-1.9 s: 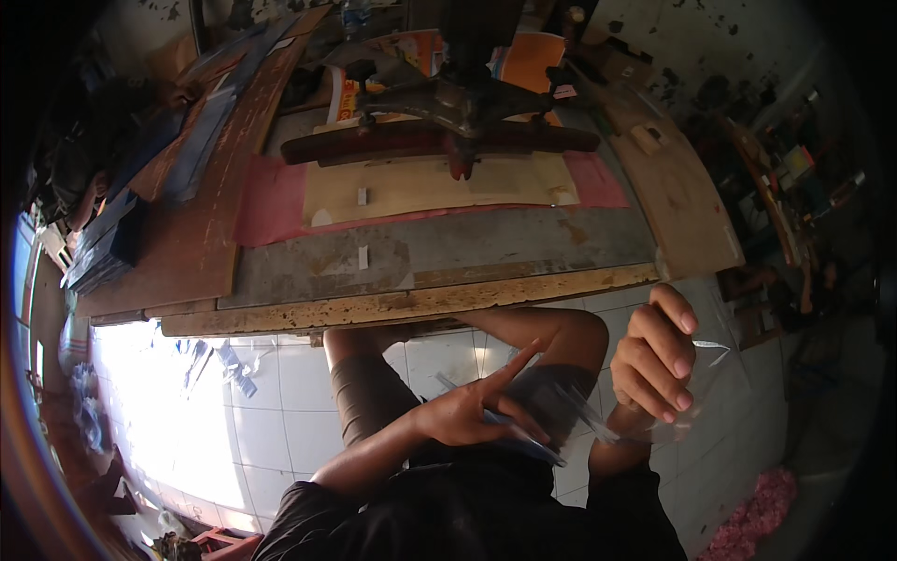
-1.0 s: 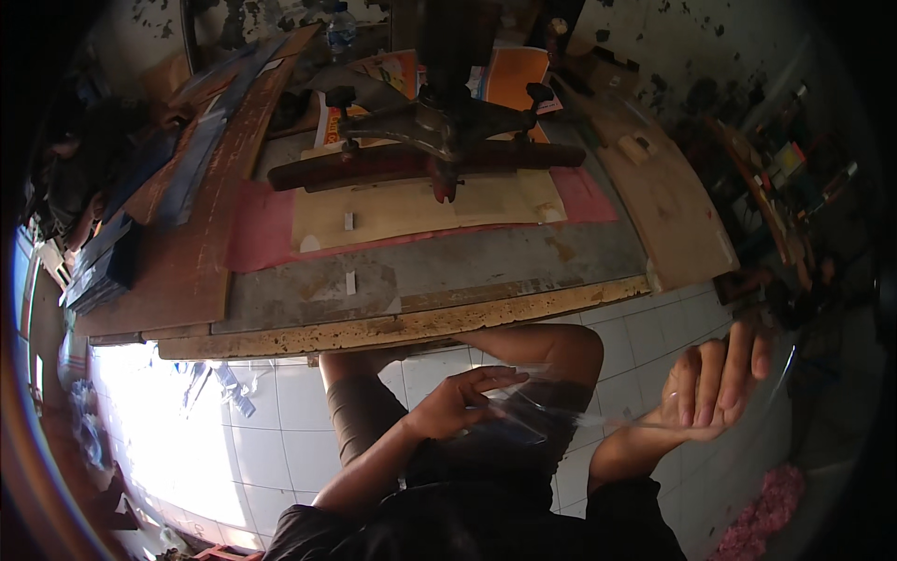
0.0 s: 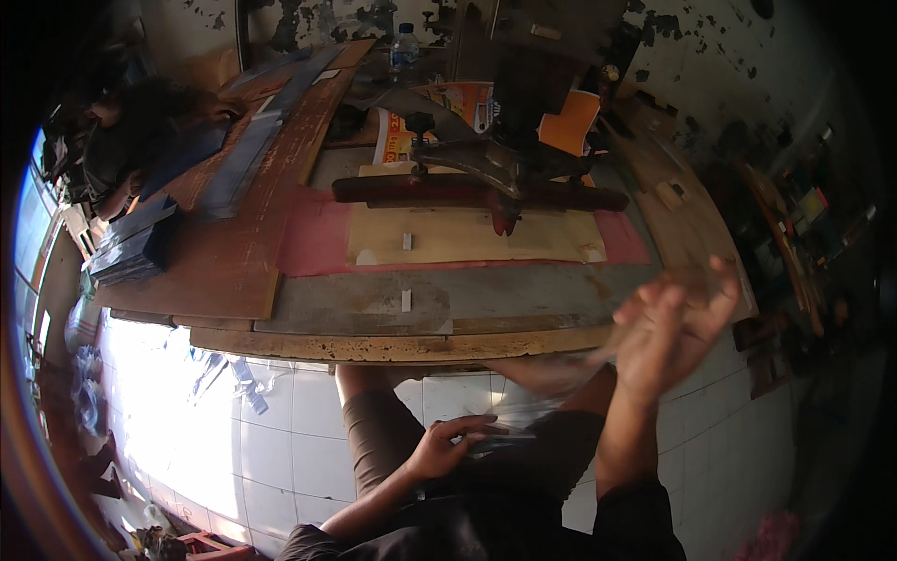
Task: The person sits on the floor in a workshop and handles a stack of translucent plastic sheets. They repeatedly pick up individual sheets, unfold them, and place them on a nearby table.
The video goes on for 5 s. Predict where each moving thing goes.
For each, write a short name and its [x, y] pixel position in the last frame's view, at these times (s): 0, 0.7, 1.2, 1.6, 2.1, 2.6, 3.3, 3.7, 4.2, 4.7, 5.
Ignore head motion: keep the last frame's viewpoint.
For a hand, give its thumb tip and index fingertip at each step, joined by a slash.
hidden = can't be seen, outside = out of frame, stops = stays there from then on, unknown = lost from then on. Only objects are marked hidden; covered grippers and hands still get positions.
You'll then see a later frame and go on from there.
stack of translucent plastic sheets: [510, 432] [467, 451] [466, 440] [465, 439] [464, 437] [466, 437] [464, 433] [464, 430] [463, 425] [449, 401] [442, 398]
clear plastic sheet: [638, 330] [463, 259] [460, 258] [458, 258] [453, 259] [455, 259] [453, 259] [454, 258] [458, 256] hidden hidden
left hand: [480, 436]/[488, 417] [446, 445]/[450, 420] [442, 436]/[444, 408] [442, 434]/[442, 408] [439, 436]/[441, 409] [441, 436]/[442, 408] [441, 434]/[444, 408] [443, 432]/[444, 405] [439, 423]/[442, 398] [423, 395]/[419, 377] [421, 391]/[415, 373]
right hand: [673, 283]/[697, 262] [453, 289]/[465, 259] [440, 273]/[444, 239] [441, 275]/[444, 240] [435, 284]/[443, 245] [435, 286]/[443, 243] [436, 286]/[444, 243] [437, 285]/[443, 241] [439, 293]/[448, 248] [517, 365]/[526, 335] [512, 366]/[529, 341]

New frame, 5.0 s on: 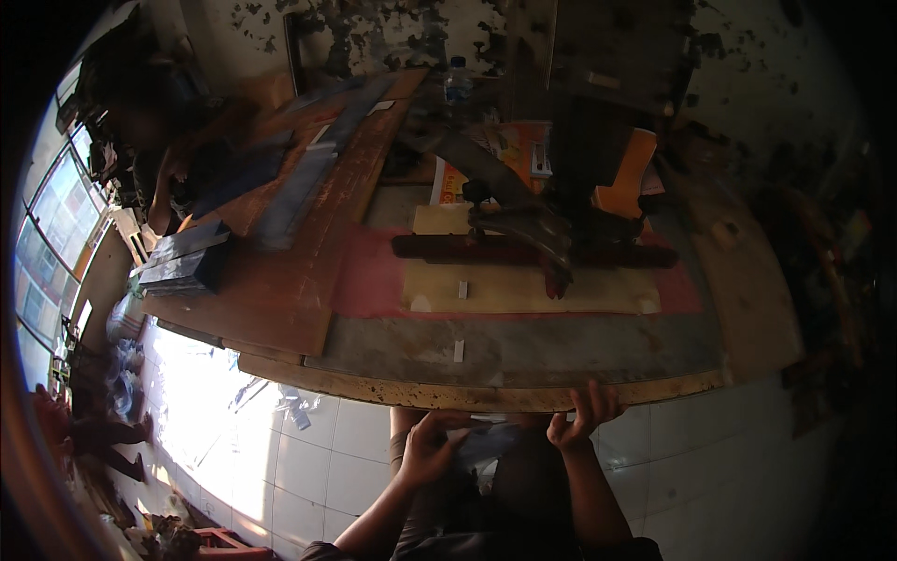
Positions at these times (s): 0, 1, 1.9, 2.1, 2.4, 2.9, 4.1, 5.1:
clear plastic sheet: hidden hidden hidden hidden hidden hidden [513, 283] [507, 304]
left hand: [464, 434]/[460, 416] [470, 431]/[471, 417] [466, 451]/[454, 425] [469, 444]/[432, 398] [466, 432]/[436, 387] [472, 426]/[450, 389] stops
right hand: [557, 415]/[575, 392] [556, 415]/[579, 394] [553, 414]/[580, 396] [554, 411]/[579, 397] [556, 410]/[576, 392] [560, 381]/[565, 357] [511, 286]/[507, 262] [505, 310]/[503, 282]

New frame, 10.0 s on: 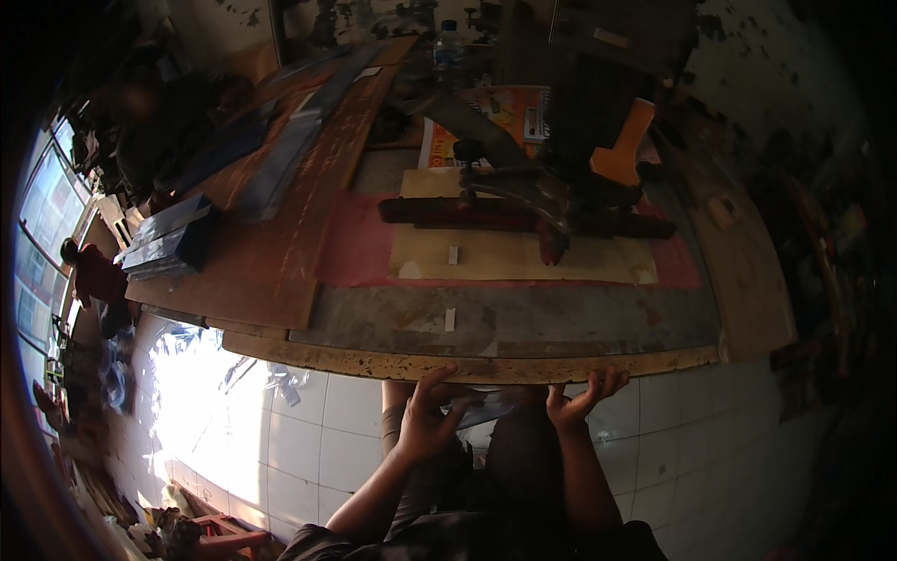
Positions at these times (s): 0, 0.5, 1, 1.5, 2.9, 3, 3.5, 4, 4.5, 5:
stack of translucent plastic sheets: [486, 408] [484, 410] [489, 418] [501, 444] [534, 433] [535, 433] [531, 429] [530, 427] [527, 428] [533, 416]
clear plastic sheet: hidden hidden hidden hidden [630, 242] [632, 242] [661, 188] [674, 187] [663, 163] [649, 127]
left hand: [463, 406]/[449, 367] [463, 408]/[450, 369] [469, 406]/[449, 360] [473, 433]/[449, 382] [520, 429]/[508, 380] [520, 429]/[509, 380] [516, 420]/[506, 376] [516, 416]/[510, 376] [516, 419]/[512, 379] [518, 413]/[505, 362]
right hand: [555, 380]/[592, 371] [555, 381]/[592, 372] [561, 391]/[595, 364] [563, 413]/[578, 387] [672, 244]/[662, 222] [675, 242]/[664, 225] [713, 189]/[702, 187] [734, 202]/[731, 194] [725, 187]/[725, 180] [720, 147]/[723, 144]

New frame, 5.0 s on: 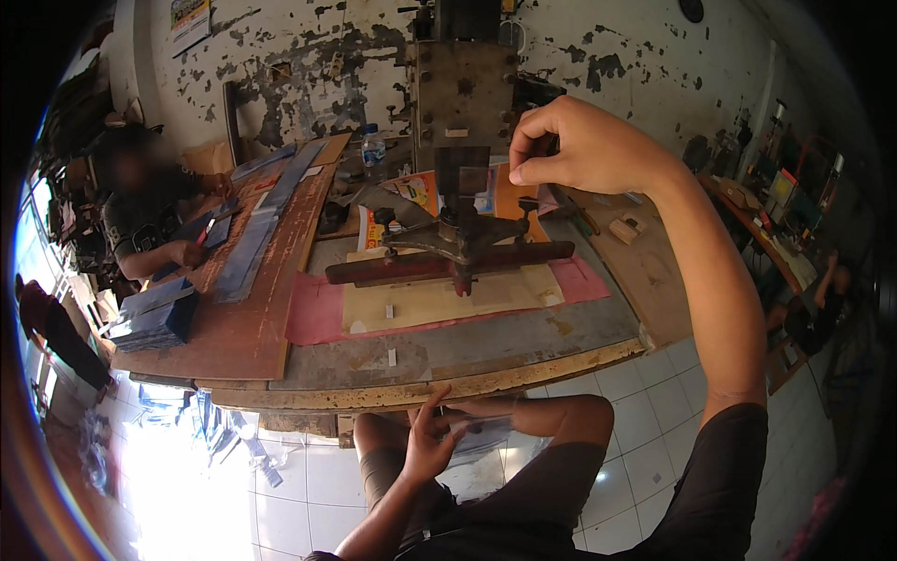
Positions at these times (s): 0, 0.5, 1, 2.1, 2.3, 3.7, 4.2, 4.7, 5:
stack of translucent plastic sheets: [479, 431] [478, 426] [473, 410] [506, 491] [501, 478] [451, 451] [450, 445] stops
clear plastic sheet: [474, 185] [473, 179] [478, 469] hidden hidden hidden hidden hidden hidden
clear plastic sheet: hidden hidden hidden [549, 376] [538, 352] [433, 313] [432, 319] stops
left hand: [466, 430]/[445, 390] [464, 430]/[442, 389] [460, 402]/[435, 364] [490, 480]/[496, 434] [487, 465]/[487, 423] [440, 460]/[443, 447] [435, 451]/[442, 438] stops
right hand: [523, 179]/[533, 176] [518, 170]/[524, 166] [498, 490]/[499, 485] [583, 367]/[578, 351] [569, 344]/[566, 325] [441, 329]/[441, 296] [423, 335]/[424, 309] stops

